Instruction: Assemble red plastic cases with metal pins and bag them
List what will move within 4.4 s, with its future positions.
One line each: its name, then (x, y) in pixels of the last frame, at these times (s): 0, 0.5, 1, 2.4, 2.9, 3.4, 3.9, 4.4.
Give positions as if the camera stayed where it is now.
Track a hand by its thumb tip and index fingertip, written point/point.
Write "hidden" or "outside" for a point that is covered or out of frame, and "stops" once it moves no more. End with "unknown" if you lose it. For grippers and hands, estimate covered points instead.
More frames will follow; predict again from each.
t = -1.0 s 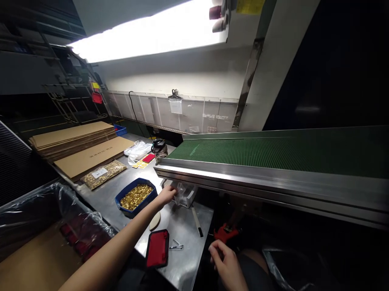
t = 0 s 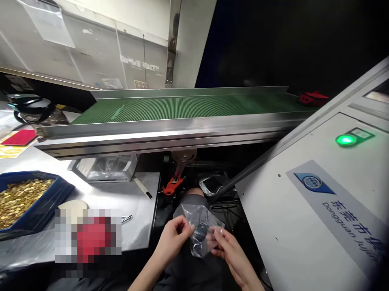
clear plastic bag: (201, 229) (204, 221) (199, 226) outside outside (112, 286) outside (130, 269)
red plastic case with black trim: (94, 239) (94, 239) (94, 239) (94, 239) outside (128, 285) outside (134, 273)
left hand: (194, 225)/(186, 233) (199, 241)/(200, 237) (200, 248)/(203, 246) outside outside outside outside outside
right hand: (214, 229)/(209, 231) (203, 234)/(205, 238) (204, 227)/(207, 241) (88, 248)/(88, 255) outside outside outside (133, 286)/(135, 290)

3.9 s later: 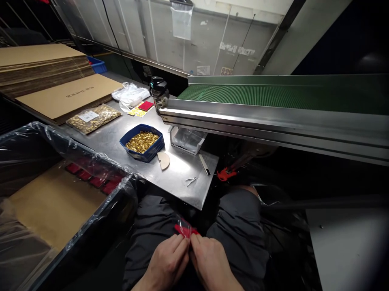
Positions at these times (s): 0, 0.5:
clear plastic bag: (185, 230) (195, 214)
red plastic case with black trim: (187, 233) (195, 220)
left hand: (185, 247)/(190, 247) (192, 233)/(192, 232)
right hand: (198, 249)/(191, 247) (198, 227)/(196, 231)

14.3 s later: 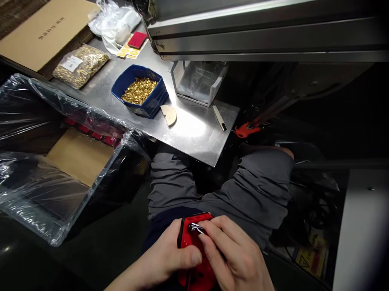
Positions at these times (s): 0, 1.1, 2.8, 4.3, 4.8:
red plastic case with black trim: hidden (188, 251) (181, 255) (180, 237) (182, 241)
small metal clippers: (196, 228) (217, 154) (182, 228) hidden hidden
right hand: (209, 239)/(196, 232) (222, 162)/(221, 157) (206, 235)/(196, 226) unknown

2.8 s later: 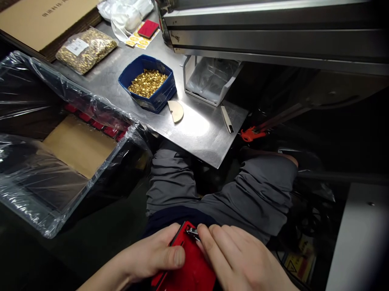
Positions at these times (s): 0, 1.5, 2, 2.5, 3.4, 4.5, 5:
red plastic case with black trim: (187, 260) (185, 240) (187, 244) (187, 247) (173, 232) (176, 223) (170, 224)
small metal clippers: (193, 234) hidden hidden (195, 241) (202, 122) (198, 109) (198, 109)
left hand: (186, 253)/(207, 255) outside/(195, 210) outside/(197, 213) outside/(197, 212) (147, 215)/(196, 212) (159, 191)/(193, 200) (163, 189)/(196, 196)

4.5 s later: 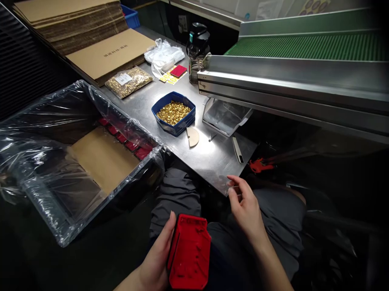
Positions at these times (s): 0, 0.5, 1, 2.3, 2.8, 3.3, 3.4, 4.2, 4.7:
red plastic case with black trim: (190, 251) (183, 251) (198, 234) (197, 258) (194, 260) (190, 246) (184, 239) (175, 256) (180, 266)
beige half-round pad: (193, 137) (193, 137) (193, 137) (193, 137) (193, 137) (193, 137) (193, 137) (210, 257) (183, 273)
left hand: (176, 213)/(207, 229) (179, 212)/(208, 225) (171, 211)/(184, 205) (186, 258)/(201, 219) (165, 247)/(197, 216) (181, 237)/(195, 212) (178, 224)/(191, 209) (175, 213)/(189, 223) (184, 221)/(196, 232)
right hand: (231, 188)/(227, 178) (229, 215)/(223, 210) (207, 240)/(193, 238) outside/(199, 288) unknown

